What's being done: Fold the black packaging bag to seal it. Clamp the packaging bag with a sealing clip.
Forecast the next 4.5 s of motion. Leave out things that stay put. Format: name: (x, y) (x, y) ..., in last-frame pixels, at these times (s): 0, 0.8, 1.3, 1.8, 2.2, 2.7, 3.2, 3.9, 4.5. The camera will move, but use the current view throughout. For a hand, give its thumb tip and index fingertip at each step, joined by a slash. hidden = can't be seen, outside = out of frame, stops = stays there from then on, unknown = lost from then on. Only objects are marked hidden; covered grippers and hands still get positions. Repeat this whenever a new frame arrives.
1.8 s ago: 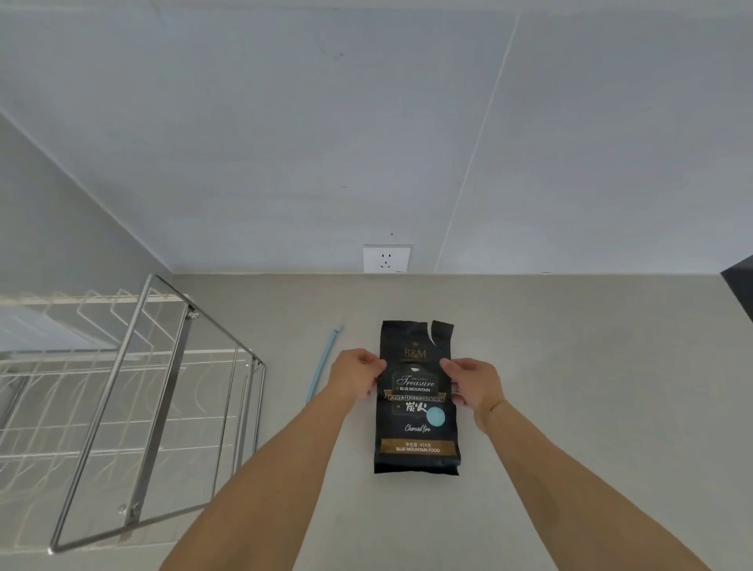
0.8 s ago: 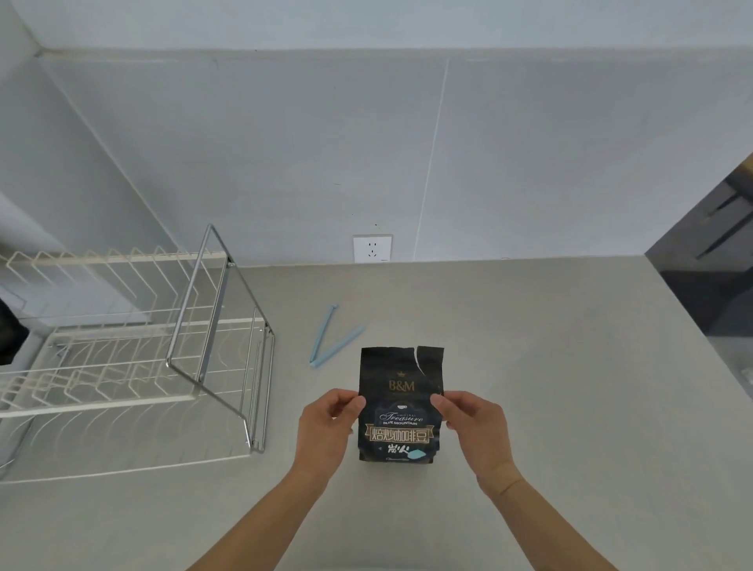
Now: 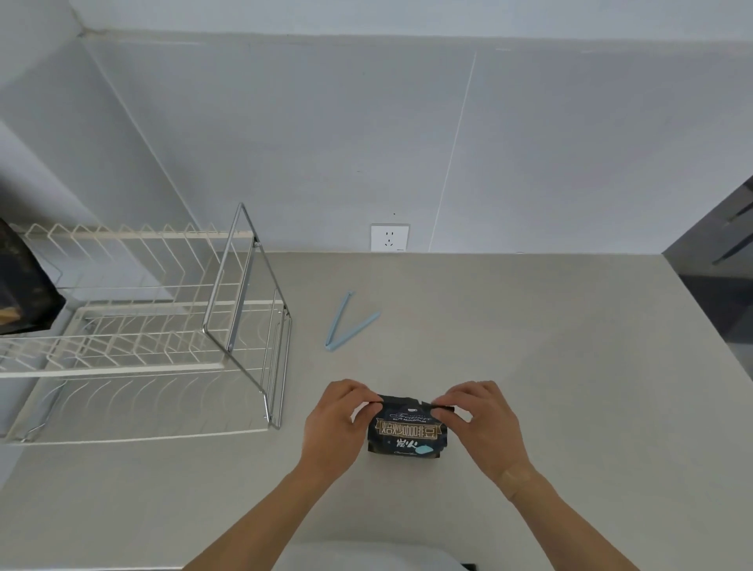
light blue sealing clip: (346, 326) (346, 326) (346, 326) (346, 326) (346, 326) (346, 326) (343, 348) (396, 402) (416, 421)
left hand: (374, 404)/(378, 401) (404, 411)/(392, 414) (388, 415)/(374, 415) (380, 423)/(382, 397) (375, 414)/(380, 410) (346, 362)/(337, 336) (331, 364)/(329, 360) (360, 432)/(362, 418) (375, 429)/(372, 413)
right hand: (435, 410)/(432, 407) (420, 422)/(433, 426) (431, 421)/(442, 422) (439, 420)/(439, 415) (421, 426)/(418, 411) (419, 423)/(416, 410) (423, 433)/(420, 413) (422, 425)/(422, 417) (428, 434)/(424, 416)

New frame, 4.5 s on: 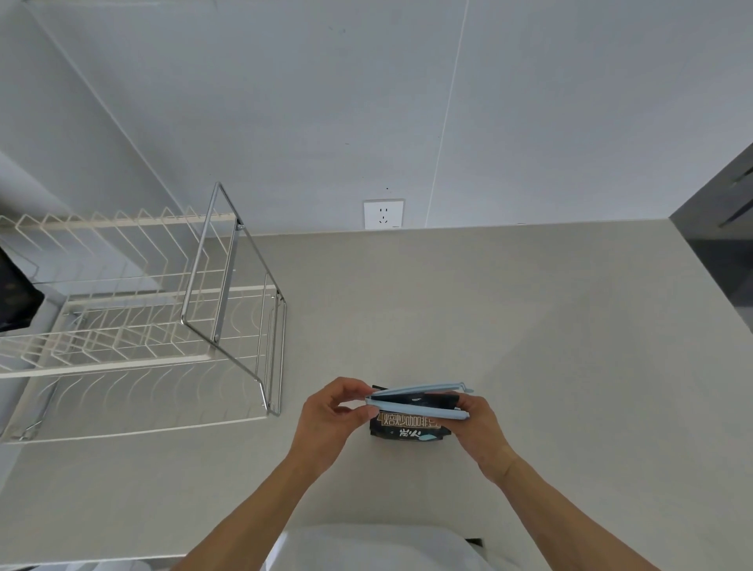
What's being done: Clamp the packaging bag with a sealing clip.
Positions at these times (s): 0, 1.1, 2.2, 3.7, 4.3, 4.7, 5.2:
black coffee bag: (411, 418) (421, 423) (418, 421) (430, 429) (411, 420) (392, 425) (389, 424)
light blue sealing clip: (418, 401) (433, 406) (425, 405) (439, 417) (416, 414) (378, 409) (383, 413)
left hand: (375, 412)/(371, 397) (423, 416)/(424, 397) (416, 414)/(417, 394) (422, 400)/(429, 407) (391, 404)/(394, 384) (377, 414)/(377, 392) (378, 409)/(374, 401)
right hand: (430, 414)/(425, 397) (433, 420)/(440, 387) (447, 412)/(451, 400) (428, 419)/(434, 406) (436, 419)/(436, 390) (383, 404)/(379, 395) (388, 400)/(380, 403)

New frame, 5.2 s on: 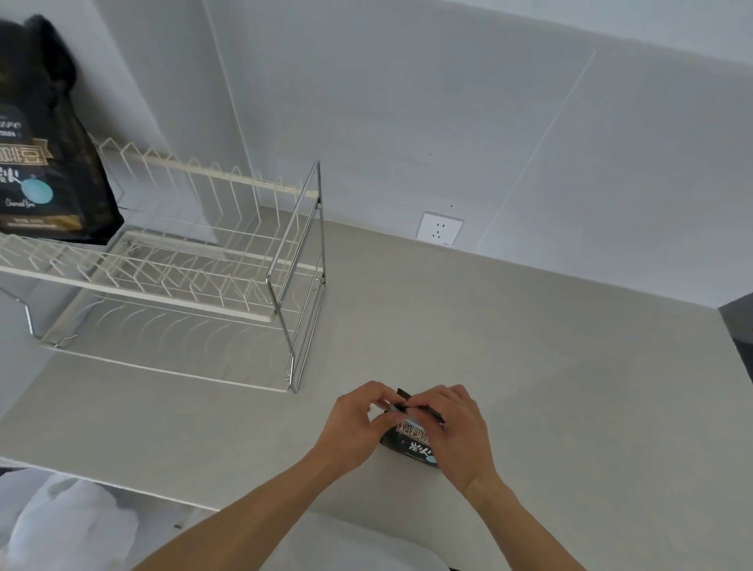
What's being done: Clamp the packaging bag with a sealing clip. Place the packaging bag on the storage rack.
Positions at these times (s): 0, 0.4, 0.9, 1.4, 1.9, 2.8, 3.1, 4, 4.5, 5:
black coffee bag: (409, 432) (406, 434) (405, 435) (410, 436) (447, 443) (422, 440) (420, 439) (425, 434) (445, 420) (418, 261)
light blue sealing clip: (408, 420) (401, 427) (400, 426) (408, 430) (455, 438) (428, 435) (426, 435) (435, 425) (455, 407) (440, 226)
left hand: (400, 415)/(400, 406) (391, 423)/(394, 411) (390, 422)/(390, 414) (405, 431)/(404, 421) (452, 433)/(457, 417) (404, 456)/(412, 388) (386, 468)/(390, 405) (399, 459)/(397, 408) (405, 449)/(413, 392) (346, 315)/(362, 228)
right hand: (414, 409)/(406, 410) (404, 421)/(404, 415) (405, 420)/(402, 418) (407, 425)/(404, 418) (456, 447)/(460, 424) (440, 487)/(458, 426) (434, 486)/(445, 431) (439, 472)/(457, 435) (457, 470)/(481, 415) (443, 324)/(469, 269)

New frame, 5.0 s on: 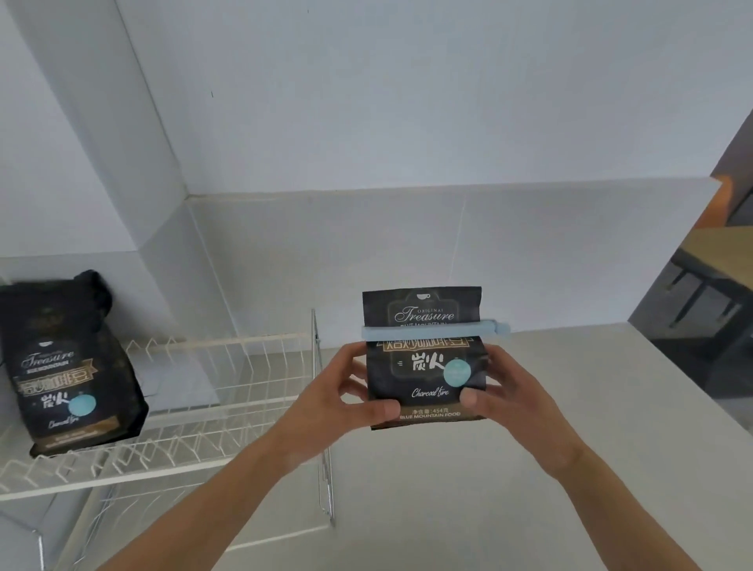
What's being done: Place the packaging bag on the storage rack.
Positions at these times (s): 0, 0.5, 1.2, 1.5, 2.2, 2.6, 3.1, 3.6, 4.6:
black coffee bag: (425, 357) (227, 312) (189, 394) (180, 394) (174, 376) (178, 367) (196, 366) stops
light blue sealing clip: (431, 331) (235, 290) (194, 383) (184, 382) (180, 364) (184, 354) (202, 353) stops
left hand: (394, 408)/(380, 348) (197, 371)/(190, 304) (165, 430)/(157, 381) (135, 399)/(136, 344) (146, 338)/(148, 339) (148, 326)/(153, 329) (168, 323)/(178, 320) (161, 376)/(177, 332) (164, 377)/(182, 305)
right hand: (458, 391)/(455, 351) (253, 346)/(274, 303) (208, 416)/(218, 365) (194, 410)/(219, 364) (193, 393)/(216, 348) (198, 383)/(220, 344) (216, 382)/(234, 341) (209, 383)/(231, 342) (217, 382)/(232, 335)

